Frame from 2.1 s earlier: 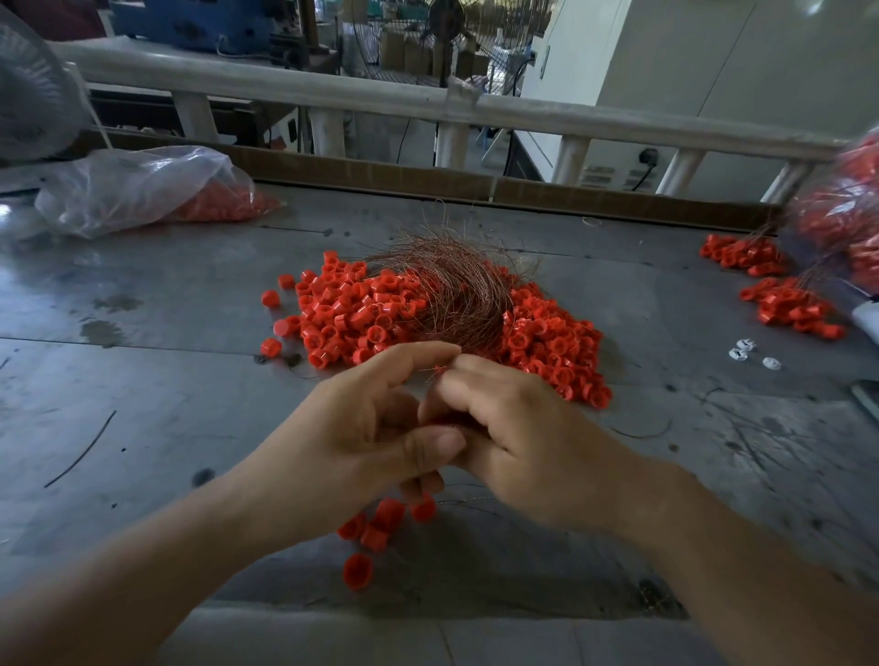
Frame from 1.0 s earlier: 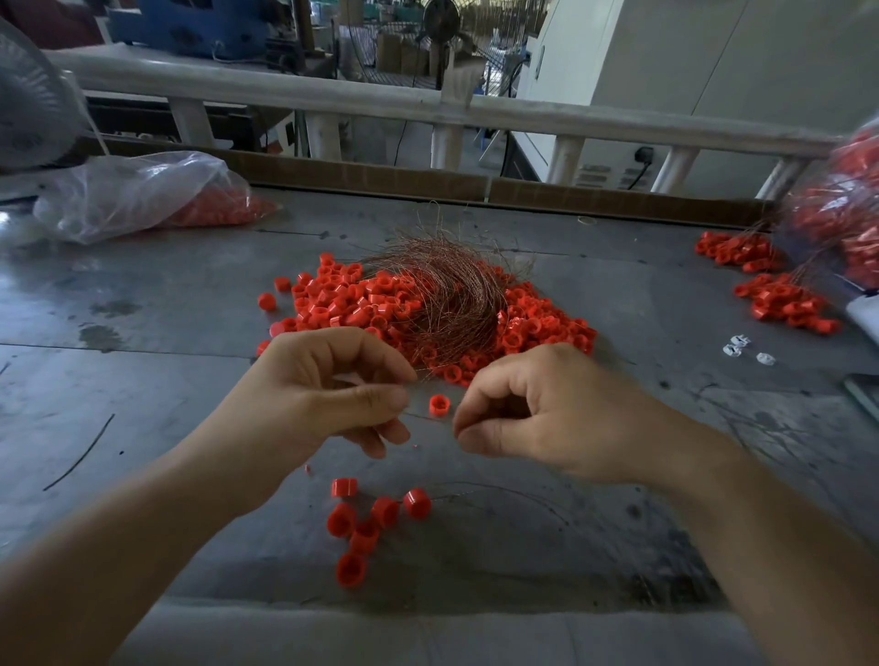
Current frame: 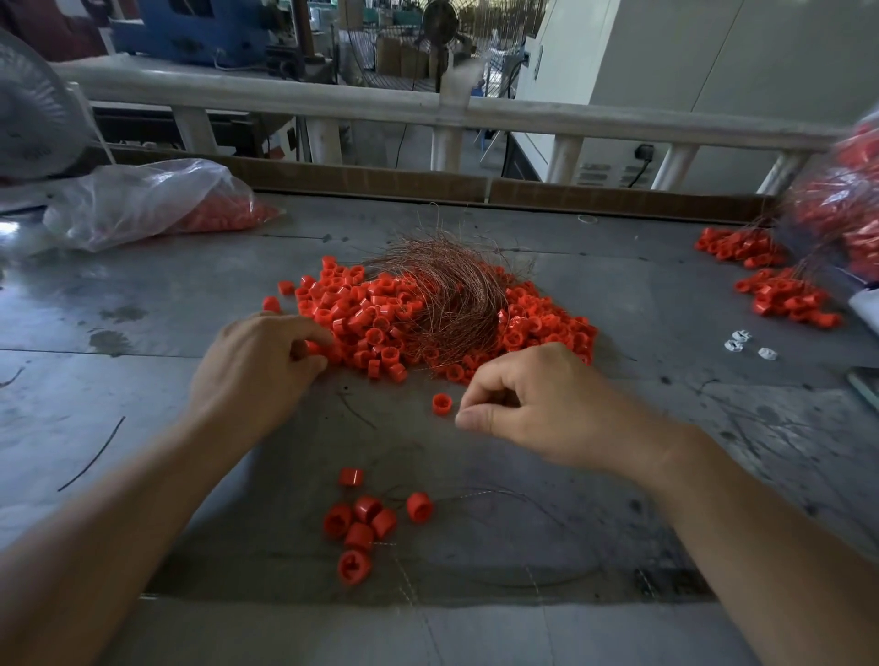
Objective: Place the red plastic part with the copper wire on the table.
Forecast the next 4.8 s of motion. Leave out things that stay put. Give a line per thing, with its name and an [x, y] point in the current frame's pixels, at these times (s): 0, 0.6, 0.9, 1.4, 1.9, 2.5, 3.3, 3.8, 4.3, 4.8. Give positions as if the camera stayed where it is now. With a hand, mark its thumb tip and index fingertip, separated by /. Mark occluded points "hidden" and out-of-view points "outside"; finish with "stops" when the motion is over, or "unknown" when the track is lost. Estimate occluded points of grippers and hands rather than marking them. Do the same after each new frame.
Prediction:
red plastic cap: [315, 349] [383, 364] [390, 367] [405, 403] [419, 408] [411, 364] [413, 366] [426, 376] stops
thin copper wire: hidden hidden hidden hidden [442, 377] [452, 361] [450, 361] [447, 376] stops
left hand: [321, 355]/[336, 333] [392, 393]/[405, 353] [401, 394]/[419, 356] [416, 422]/[441, 395] [439, 428]/[461, 394] [409, 405]/[438, 351] [407, 396]/[441, 356] [435, 417]/[454, 344] [406, 403]/[454, 347] [408, 401]/[450, 343]
right hand: [446, 416]/[455, 420] [475, 367]/[462, 360] [470, 365]/[457, 363] [475, 354]/[462, 347] [453, 376]/[444, 373] [461, 358]/[460, 357] [450, 361]/[450, 362] [443, 382]/[441, 379] stops

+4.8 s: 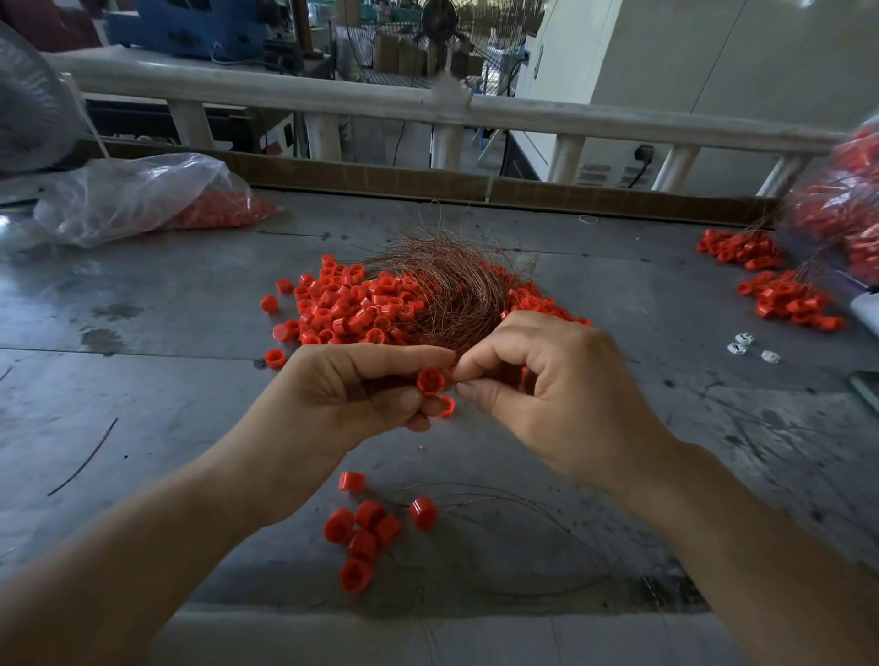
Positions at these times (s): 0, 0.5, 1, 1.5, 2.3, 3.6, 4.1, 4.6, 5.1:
thin copper wire: [453, 380] [461, 385] [478, 375] hidden hidden [444, 454] [441, 472] [441, 472] [467, 482]
small red plastic insert: hidden hidden hidden hidden [521, 348] [451, 374] [439, 386] stops
left hand: [415, 405]/[459, 346] [433, 403]/[451, 353] [438, 404]/[458, 365] [442, 410]/[458, 363] [424, 417]/[466, 377] [426, 406]/[461, 375] [425, 406]/[459, 367] [424, 408]/[453, 385] [423, 420]/[454, 388]
right hand: [450, 384]/[445, 377] [456, 390]/[470, 358] [466, 371]/[482, 356] [540, 369]/[532, 365] [504, 364]/[512, 333] [443, 397]/[432, 354] [424, 408]/[420, 373] stops

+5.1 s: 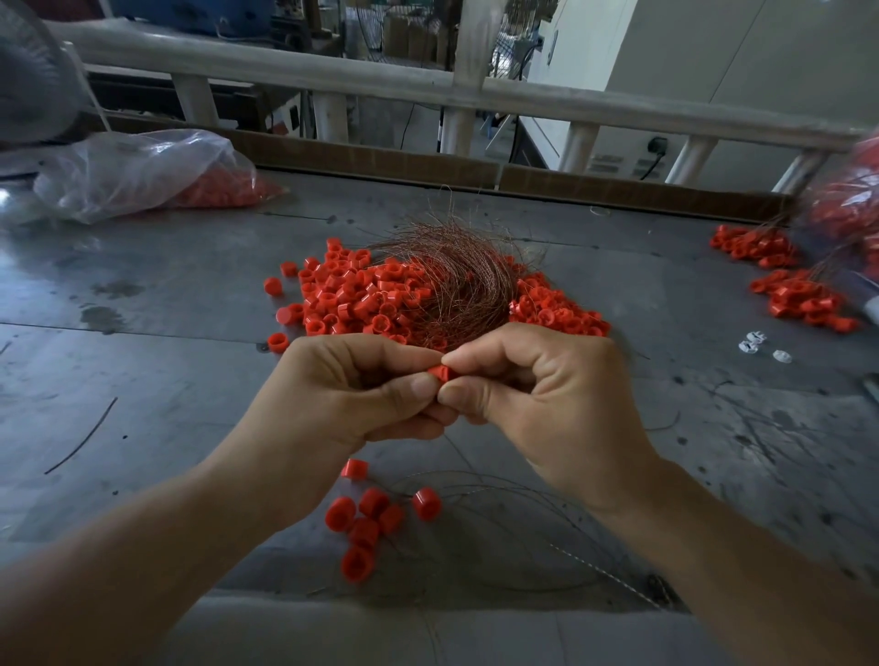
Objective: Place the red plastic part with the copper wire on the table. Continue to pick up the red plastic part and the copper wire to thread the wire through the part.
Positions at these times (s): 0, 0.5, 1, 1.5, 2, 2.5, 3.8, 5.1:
red plastic cap: [439, 373] [447, 374] [449, 403] [454, 394] [453, 382] [432, 352] hidden [383, 472]
thin copper wire: [474, 474] [465, 464] [477, 469] [491, 474] [555, 458] [559, 444] [455, 421] [481, 490]
left hand: [431, 409]/[463, 377] [459, 398]/[472, 375] [492, 453]/[477, 316] [467, 407]/[485, 342] [455, 405]/[469, 331] [412, 362]/[455, 346] [458, 435]/[431, 403] [312, 338]/[313, 304]
right hand: [430, 391]/[431, 362] [435, 391]/[437, 356] [423, 413]/[421, 409] [424, 415]/[414, 390] [449, 380]/[430, 374] [472, 358]/[446, 372] [455, 432]/[450, 420] [496, 353]/[505, 368]

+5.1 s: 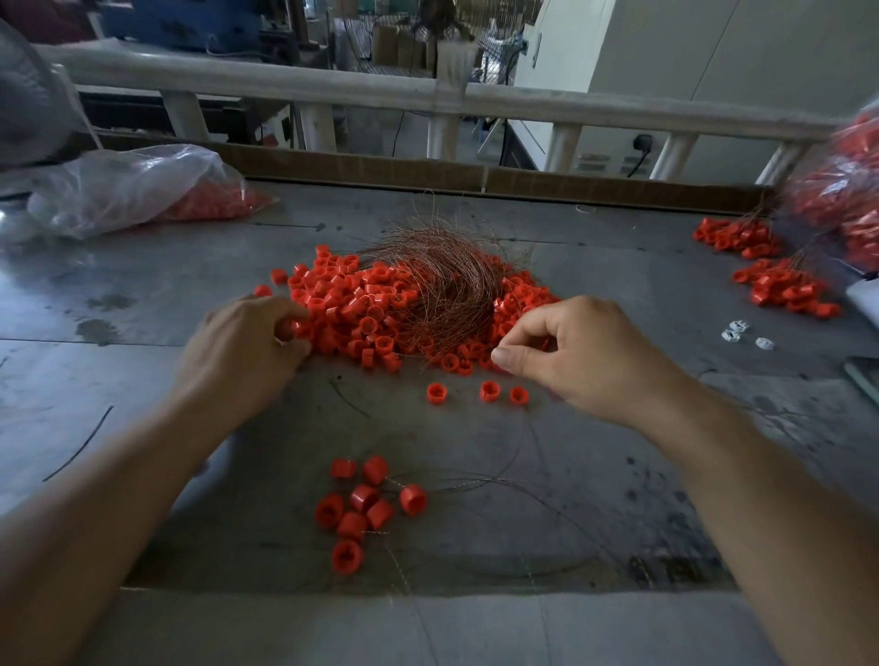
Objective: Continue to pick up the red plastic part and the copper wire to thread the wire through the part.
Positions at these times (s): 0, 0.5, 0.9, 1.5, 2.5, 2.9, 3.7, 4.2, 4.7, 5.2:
red plastic cap: [298, 330] [357, 356] [388, 368] [419, 405] [382, 358] [400, 357] [421, 341] [414, 344] [410, 344] [418, 358]
thin copper wire: hidden hidden hidden [441, 359] [442, 341] [438, 345] [444, 344] [442, 347] [445, 354] [480, 354]
left hand: [305, 343]/[305, 310] [368, 368]/[370, 351] [397, 389]/[407, 371] [443, 437]/[451, 400] [412, 404]/[427, 352] [419, 399]/[436, 337] [430, 385]/[439, 324] [397, 383]/[432, 336] [397, 381]/[430, 336] [402, 389]/[434, 355]
right hand: [482, 350]/[491, 364] [461, 373]/[448, 358] [468, 357]/[466, 354] [449, 349]/[447, 347] [452, 339]/[449, 346] [440, 346]/[438, 354] [440, 353]/[444, 364] [440, 355]/[441, 368] [435, 362]/[461, 334] [512, 349]/[524, 362]

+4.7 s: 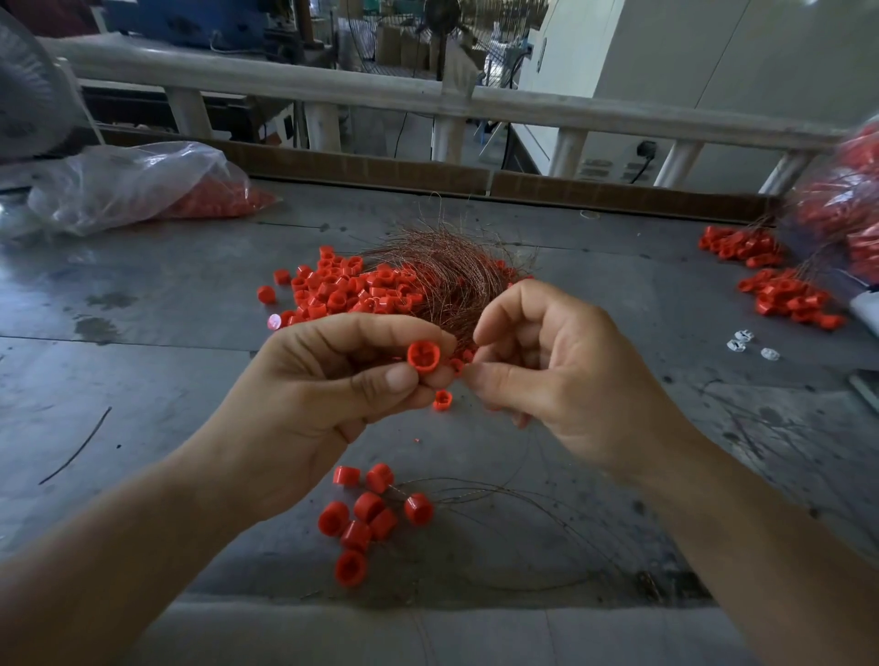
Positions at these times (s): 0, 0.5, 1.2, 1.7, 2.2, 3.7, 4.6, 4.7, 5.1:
red plastic cap: [423, 356] [430, 369] [444, 390] [444, 394] [442, 389] [448, 396] [445, 410] stops
thin copper wire: [457, 365] [493, 366] [527, 437] [532, 451] [522, 443] hidden hidden hidden hidden
small red plastic insert: hidden [526, 406] [515, 366] [508, 338] [486, 362] [455, 395] [450, 409] [450, 413] [448, 418]
left hand: [409, 393]/[444, 347] [414, 402]/[447, 367] [437, 416]/[458, 382] [433, 421]/[468, 390] [434, 412]/[471, 369] [442, 411]/[481, 375] [441, 424]/[479, 397] [441, 429]/[477, 401] [439, 432]/[475, 410]
right hand: [446, 372]/[474, 345] [525, 360]/[535, 373] [512, 386]/[520, 383] [494, 345]/[490, 333] [475, 382]/[470, 346] [441, 411]/[439, 359] [436, 427]/[436, 391] [439, 431]/[437, 399] [439, 428]/[435, 398]

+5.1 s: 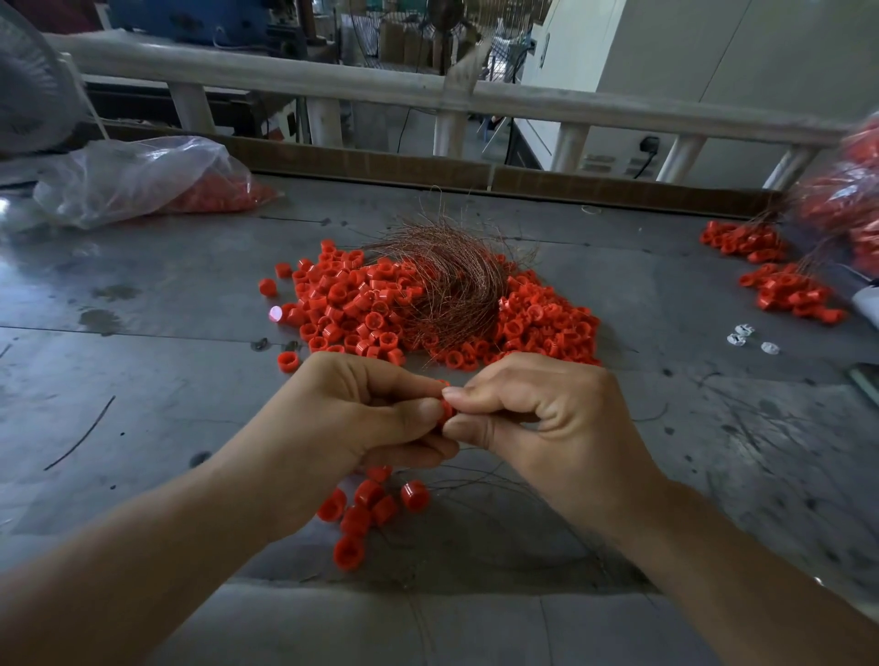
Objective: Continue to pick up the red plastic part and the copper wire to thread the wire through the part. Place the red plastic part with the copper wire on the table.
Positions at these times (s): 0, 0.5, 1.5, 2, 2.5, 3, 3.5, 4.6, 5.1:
red plastic cap: [446, 411] [464, 411] [416, 356] [369, 474] stops
thin copper wire: hidden hidden [464, 393] [438, 461] [455, 447] hidden hidden hidden hidden
red plastic cap: hidden hidden hidden [336, 355] [333, 354] [392, 362] [399, 367] [409, 369] [419, 375]
thin copper wire: hidden hidden hidden hidden hidden hidden hidden [468, 348] [445, 373]
left hand: [441, 424]/[477, 403] [460, 415]/[475, 357] [411, 369]/[450, 328] [333, 326]/[342, 313] [337, 355]/[342, 345] [395, 367]/[416, 343] [406, 377]/[431, 357] [428, 414]/[452, 345] [453, 409]/[457, 373]
right hand: [441, 421]/[437, 392] [433, 429]/[411, 416] [445, 404]/[443, 395] [438, 458]/[431, 451] [447, 426]/[453, 427] [486, 348]/[475, 332] [469, 337]/[464, 332] [477, 348]/[470, 343] [444, 378]/[439, 377]

